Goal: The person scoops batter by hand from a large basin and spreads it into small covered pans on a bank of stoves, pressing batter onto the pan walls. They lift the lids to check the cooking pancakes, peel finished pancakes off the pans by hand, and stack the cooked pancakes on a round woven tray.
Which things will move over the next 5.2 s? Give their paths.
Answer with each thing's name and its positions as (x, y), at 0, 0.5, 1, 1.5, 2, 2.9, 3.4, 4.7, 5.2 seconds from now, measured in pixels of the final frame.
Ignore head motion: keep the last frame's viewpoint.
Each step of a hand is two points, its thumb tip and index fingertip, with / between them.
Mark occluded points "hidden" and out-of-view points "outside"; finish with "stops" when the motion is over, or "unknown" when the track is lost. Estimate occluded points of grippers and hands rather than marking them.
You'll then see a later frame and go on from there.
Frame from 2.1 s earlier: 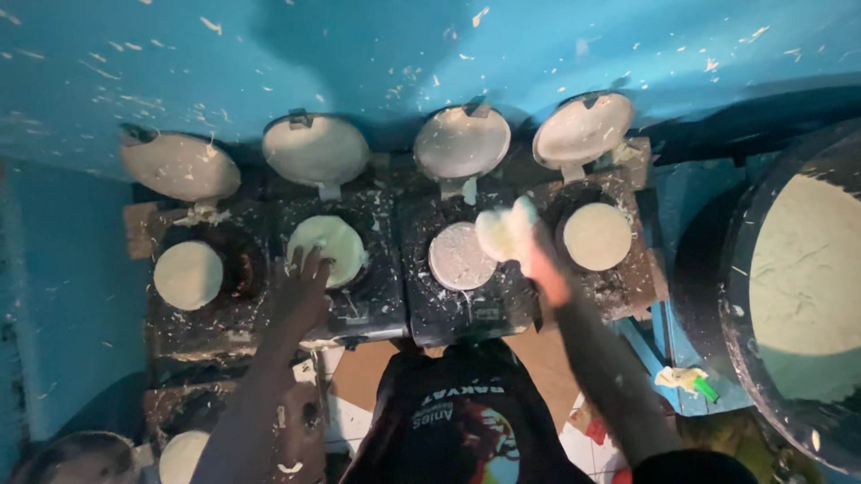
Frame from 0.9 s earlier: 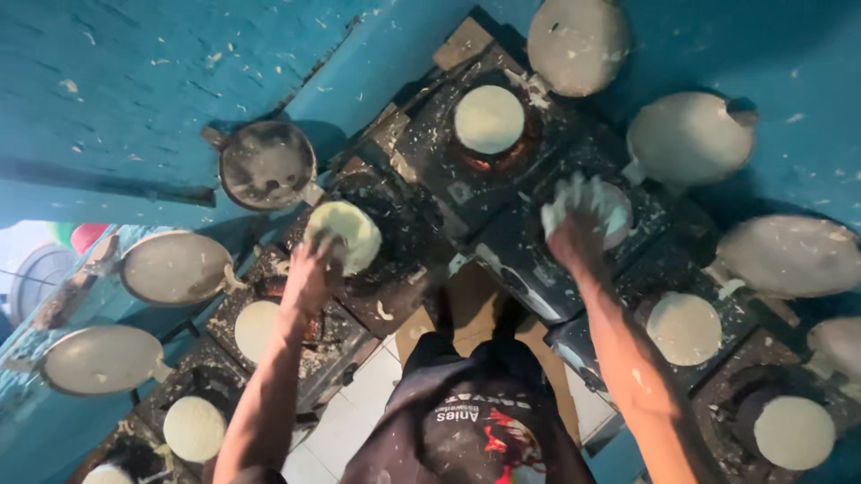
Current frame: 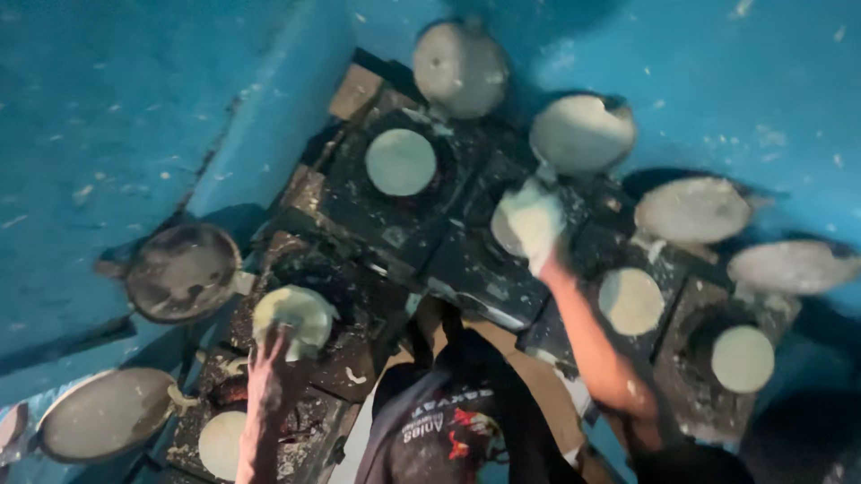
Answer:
lump of sticky batter dough: (531, 219) (528, 216) (573, 216) (588, 243) (520, 196) (411, 155) (410, 147) (440, 158) (321, 285)
small stack of thin pancakes: (293, 320) (301, 311) (301, 311) (301, 311) (301, 311) (294, 321) (289, 316) (253, 319) (135, 459)
thin round pancake: (401, 163) (401, 163) (401, 163) (403, 159) (291, 166) (291, 315) (288, 310) hidden hidden
left hand: (313, 360)/(296, 325) (372, 242)/(379, 218) (427, 169)/(401, 119) (397, 174)/(406, 158) (285, 187)/(285, 172) (333, 360)/(309, 342) (328, 343)/(311, 325) (246, 350)/(252, 337) (164, 477)/(160, 457)
right hand: (517, 225)/(521, 220) (511, 222)/(515, 214) (586, 205)/(592, 199) (588, 229)/(569, 224) (521, 181)/(514, 186) (404, 185)/(403, 163) (381, 181)/(375, 166) (423, 165)/(422, 136) (320, 293)/(298, 299)

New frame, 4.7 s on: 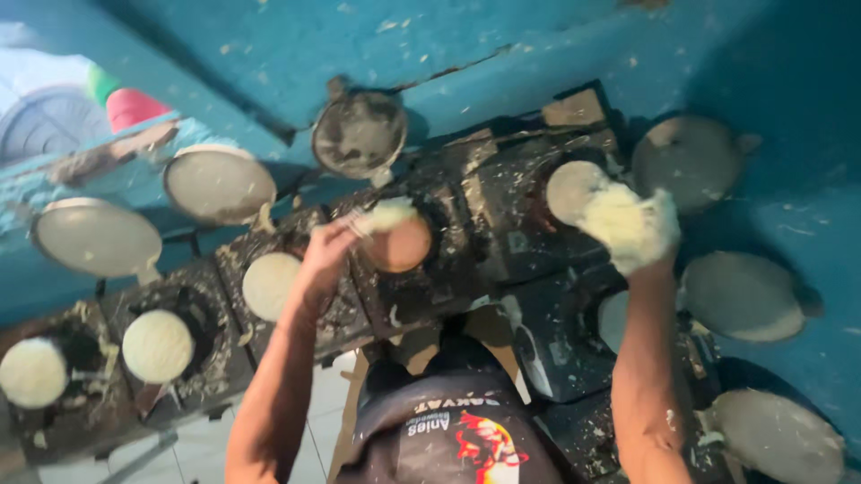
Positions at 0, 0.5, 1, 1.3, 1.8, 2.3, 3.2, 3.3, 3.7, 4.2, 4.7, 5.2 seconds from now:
lump of sticky batter dough: (626, 223) (443, 234) (419, 223) (383, 252) (432, 218) (468, 193) (285, 263) (276, 278) (285, 276) (295, 269) (368, 207) (335, 263)
small stack of thin pancakes: (386, 216) (245, 243) (279, 279) (281, 278) (277, 280) (278, 278) (140, 344) (153, 337) (165, 337) (169, 337) (169, 335) (146, 331)
left hand: (357, 233)/(364, 227) (241, 271)/(249, 255) (299, 327)/(291, 298) (306, 320)/(296, 290) (306, 333)/(294, 298) (325, 302)/(294, 282) (175, 363)/(162, 344) (194, 367)/(178, 351) (202, 371)/(193, 353) (217, 372)/(195, 348) (221, 374)/(195, 351) (171, 349)/(159, 337)
right hand: (608, 216)/(625, 194) (436, 240)/(417, 229) (406, 232)/(412, 202) (368, 256)/(360, 226) (418, 224)/(422, 210) (465, 188)/(466, 180) (270, 285)/(264, 266) (257, 295)/(254, 268) (279, 287)/(273, 255) (283, 269)/(289, 243) (368, 212)/(355, 206) (342, 224)/(328, 231)

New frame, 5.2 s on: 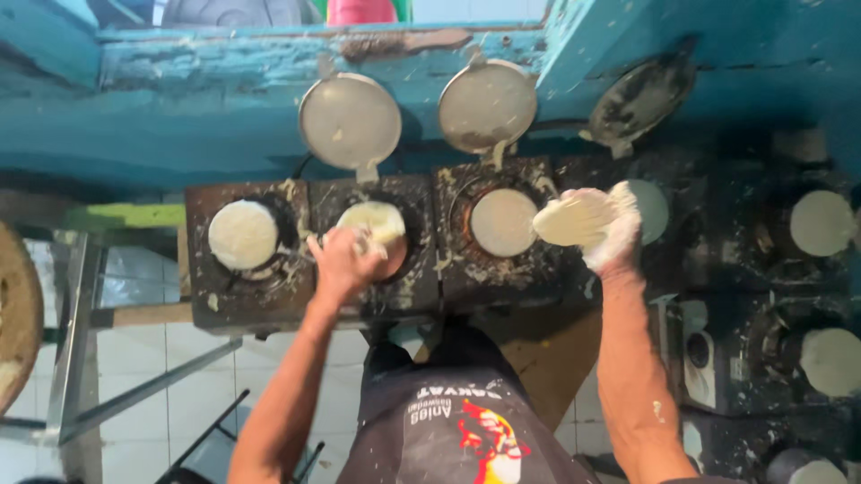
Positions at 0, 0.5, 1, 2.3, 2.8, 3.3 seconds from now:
lump of sticky batter dough: (583, 219) (402, 244) (386, 237) (408, 221) (449, 222) (364, 259)
small stack of thin pancakes: (373, 227) (230, 209) (245, 233) (242, 234) (247, 230) (83, 239)
left hand: (376, 253)/(365, 237) (248, 248)/(239, 227) (280, 279)/(261, 251) (276, 272)/(256, 247) (275, 265)/(261, 246) (45, 249)/(66, 240)
right hand: (619, 183)/(585, 186) (401, 244)/(388, 230) (378, 246)/(381, 211) (414, 216)/(406, 202) (457, 200)/(429, 203) (374, 225)/(347, 233)

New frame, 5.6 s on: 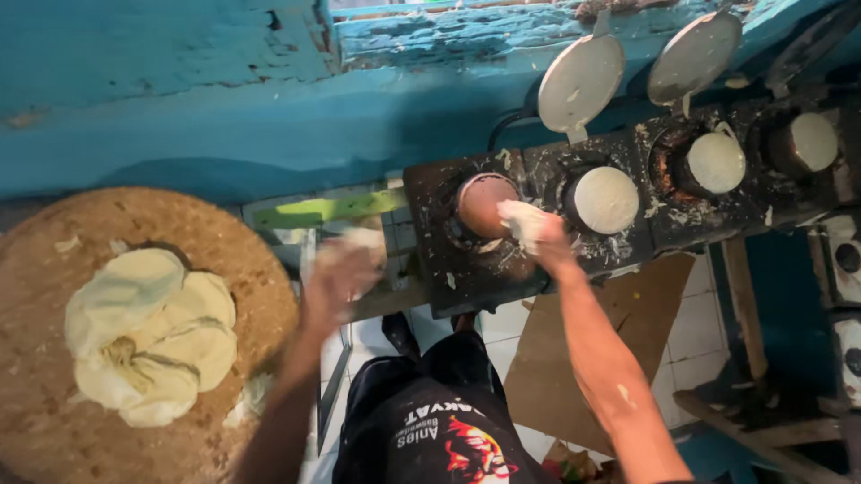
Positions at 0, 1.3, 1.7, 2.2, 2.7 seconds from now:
lump of sticky batter dough: (523, 223) (477, 207) (557, 176) (524, 203) (650, 353)
left hand: (325, 247)/(357, 236) (384, 245)/(402, 236) (367, 218)/(384, 208) (452, 153)/(464, 149) (474, 160)/(456, 168)
right hand: (519, 210)/(504, 204) (485, 206)/(476, 181) (560, 163)/(552, 148) (571, 195)/(547, 182) (689, 348)/(652, 323)

